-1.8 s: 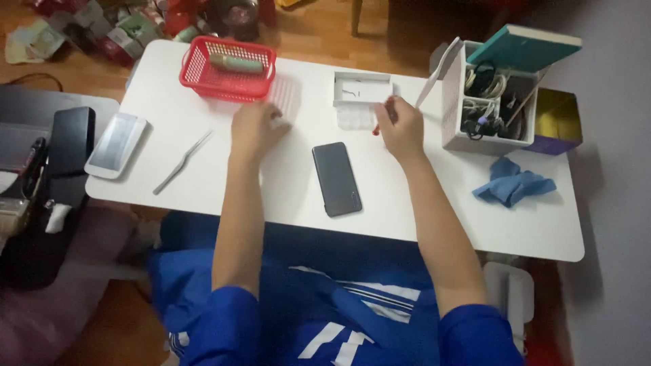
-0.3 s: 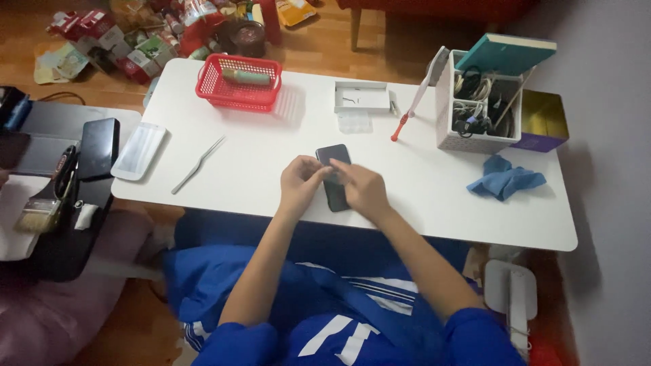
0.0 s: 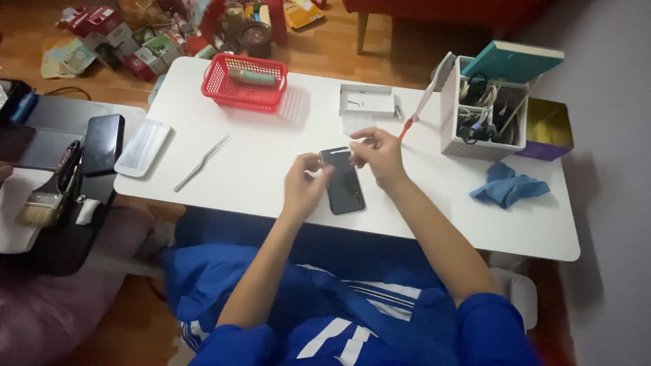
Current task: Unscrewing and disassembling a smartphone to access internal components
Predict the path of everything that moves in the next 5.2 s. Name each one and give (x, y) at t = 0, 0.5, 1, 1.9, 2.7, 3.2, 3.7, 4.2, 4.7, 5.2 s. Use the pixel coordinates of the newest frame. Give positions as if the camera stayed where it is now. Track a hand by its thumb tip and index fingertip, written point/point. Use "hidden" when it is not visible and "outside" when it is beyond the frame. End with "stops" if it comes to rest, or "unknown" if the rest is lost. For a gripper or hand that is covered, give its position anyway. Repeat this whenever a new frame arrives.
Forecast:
black smartphone body with orange flex cables: (343, 181) (331, 171) (307, 153) (308, 153) (307, 154) (310, 155) (311, 154) (303, 152) stops
dark glossy phone cover: (343, 180) (331, 170) (307, 152) (308, 152) (307, 153) (310, 154) (311, 153) (303, 151) stops
thin metal pry tool: (342, 149) (361, 147) (354, 141) hidden (388, 171) (387, 169) (365, 167) (338, 147) (331, 138) hidden
left hand: (331, 167)/(320, 156) (346, 194)/(338, 160) (312, 173)/(302, 153) (310, 173)/(302, 156) (305, 174)/(285, 153) (308, 173)/(289, 155) (315, 171)/(290, 154) (309, 170)/(286, 151) (314, 167)/(299, 149) (309, 163)/(305, 175)
right hand: (351, 145)/(351, 138) (364, 133)/(361, 124) (365, 128)/(366, 111) (370, 135)/(372, 104) (376, 148)/(377, 139) (397, 177)/(400, 178) (378, 165)/(379, 173) (347, 140)/(348, 131) (326, 137)/(328, 132) (305, 155)/(305, 158)

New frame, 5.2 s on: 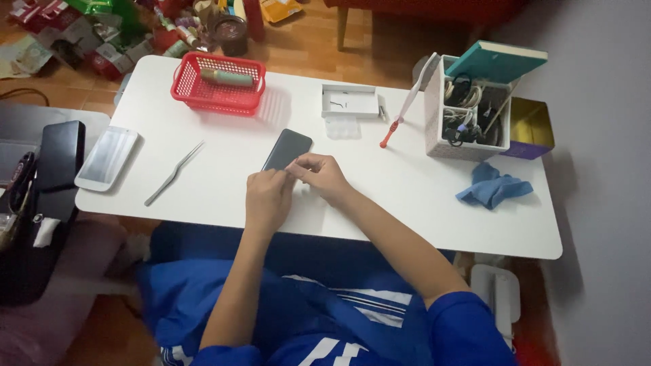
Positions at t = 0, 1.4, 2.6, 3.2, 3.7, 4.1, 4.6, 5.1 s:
left hand: (292, 173)/(289, 186) (297, 176)/(293, 160) stops
right hand: (288, 165)/(288, 167) (304, 165)/(307, 168) (303, 166)/(306, 168) (302, 164)/(306, 169) (302, 166)/(305, 168) (302, 169)/(305, 169) stops

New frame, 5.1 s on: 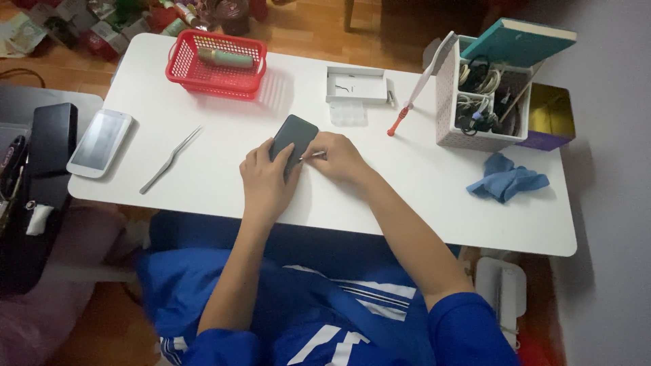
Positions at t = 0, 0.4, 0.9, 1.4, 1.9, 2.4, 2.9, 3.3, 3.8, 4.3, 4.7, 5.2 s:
black smartphone body with orange flex cables: (291, 145) (291, 146) (291, 145) (291, 145) (292, 145) (294, 151) (294, 153) (303, 161) stops
dark glossy phone cover: (291, 143) (291, 144) (291, 143) (291, 143) (292, 143) (294, 149) (294, 151) (302, 158) stops
thin metal pry tool: (315, 156) (315, 156) (314, 154) (315, 155) (317, 154) (318, 150) (315, 153) (332, 137) (334, 138) (332, 140) (329, 142) (327, 145)
left hand: (299, 164)/(291, 147) (298, 165)/(290, 147) (298, 164)/(291, 147) (298, 165)/(292, 147) (296, 165)/(294, 150) (297, 171)/(294, 147) (296, 174)/(293, 147) (304, 185)/(308, 170) (300, 184)/(307, 169) (308, 178)/(308, 158) stops
right hand: (307, 160)/(304, 157) (309, 161)/(306, 160) (310, 159)/(307, 159) (309, 160)/(305, 160) (312, 159)/(308, 158) (314, 155)/(310, 152) (312, 157)/(310, 153) (329, 141)/(327, 137) (334, 141)/(327, 139) (333, 142)/(325, 141) stops

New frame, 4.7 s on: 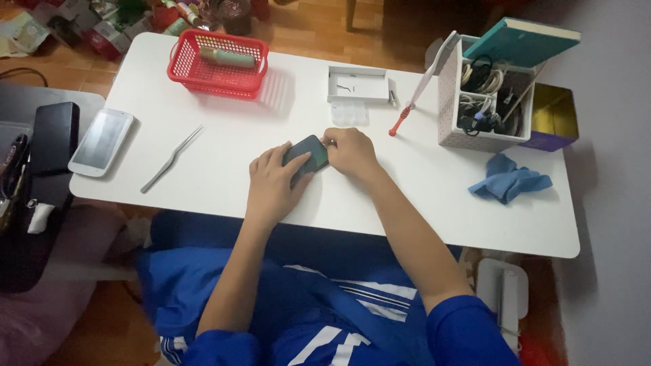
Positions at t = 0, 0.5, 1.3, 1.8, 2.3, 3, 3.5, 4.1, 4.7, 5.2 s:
left hand: (309, 176)/(308, 156) (308, 175)/(308, 156) (308, 174)/(307, 156) (309, 174)/(307, 155) (309, 174)/(308, 155) (308, 174)/(281, 154) (312, 174)/(280, 157) (315, 175)/(276, 163) (314, 174)/(278, 160) (310, 173)/(280, 151)

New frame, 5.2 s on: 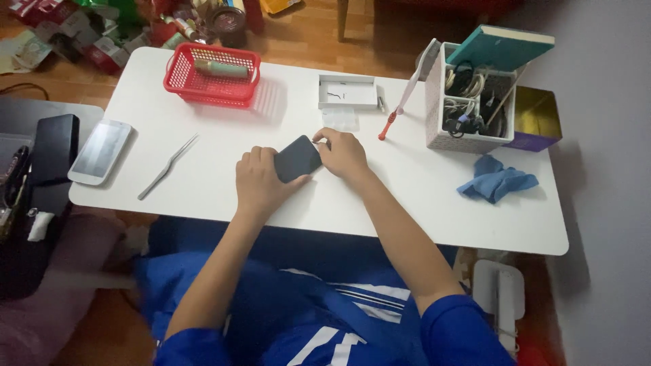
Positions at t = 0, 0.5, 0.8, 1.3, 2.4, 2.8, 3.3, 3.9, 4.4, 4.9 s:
black smartphone body with orange flex cables: (293, 163) (289, 168) (289, 168) (289, 168) (289, 168) (289, 168) (289, 168) (287, 170) (288, 171) (279, 145)
dark glossy phone cover: (293, 161) (254, 147) (246, 141) (251, 142) (225, 73) (226, 79) (218, 83) stops
thin metal pry tool: (322, 142) (324, 136) (321, 139) (320, 140) (320, 135) (320, 135) (314, 133) (308, 140) (320, 130) (322, 137)
left hand: (303, 177)/(273, 156) (280, 155)/(241, 139) (263, 147)/(238, 124) (263, 150)/(244, 132) (221, 69)/(209, 63) (224, 80)/(212, 70) (297, 131)/(301, 124) (300, 133)/(298, 133) (303, 151)/(291, 135) (269, 121)/(274, 114)
right hand: (324, 146)/(316, 142) (322, 137)/(318, 136) (319, 140)/(315, 139) (317, 141)/(315, 142) (319, 136)/(313, 145) (319, 136)/(313, 144) (324, 134)/(318, 114) (315, 141)/(305, 124) (328, 137)/(321, 130) (329, 140)/(320, 135)

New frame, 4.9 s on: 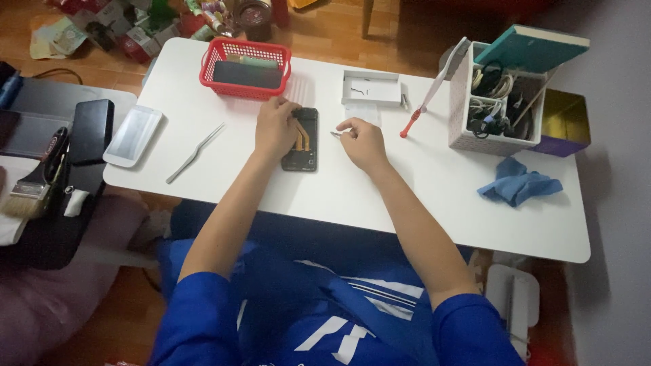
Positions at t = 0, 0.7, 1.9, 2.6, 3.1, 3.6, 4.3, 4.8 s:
black smartphone body with orange flex cables: (300, 139) (333, 167) (335, 159) (338, 160) (338, 157) stops
thin metal pry tool: (343, 132) (320, 132) (294, 111) (276, 115) stops
small red screwdriver: (410, 123) (410, 123) (410, 123) (418, 113) (374, 119) (375, 121) (379, 123) (369, 119)
left hand: (291, 115)/(296, 108) (320, 138)/(323, 121) (279, 119)/(286, 117) (334, 175)/(326, 142) (335, 169)/(325, 139) (327, 126)/(318, 108) (327, 143)/(317, 109) (332, 175)/(333, 138)
right hand: (349, 136)/(341, 131) (333, 138)/(325, 129) (334, 159)/(331, 141) (405, 98)/(438, 98) (362, 112)/(367, 105) (359, 121)/(369, 106) (377, 124)/(378, 116) (373, 112)/(364, 96)

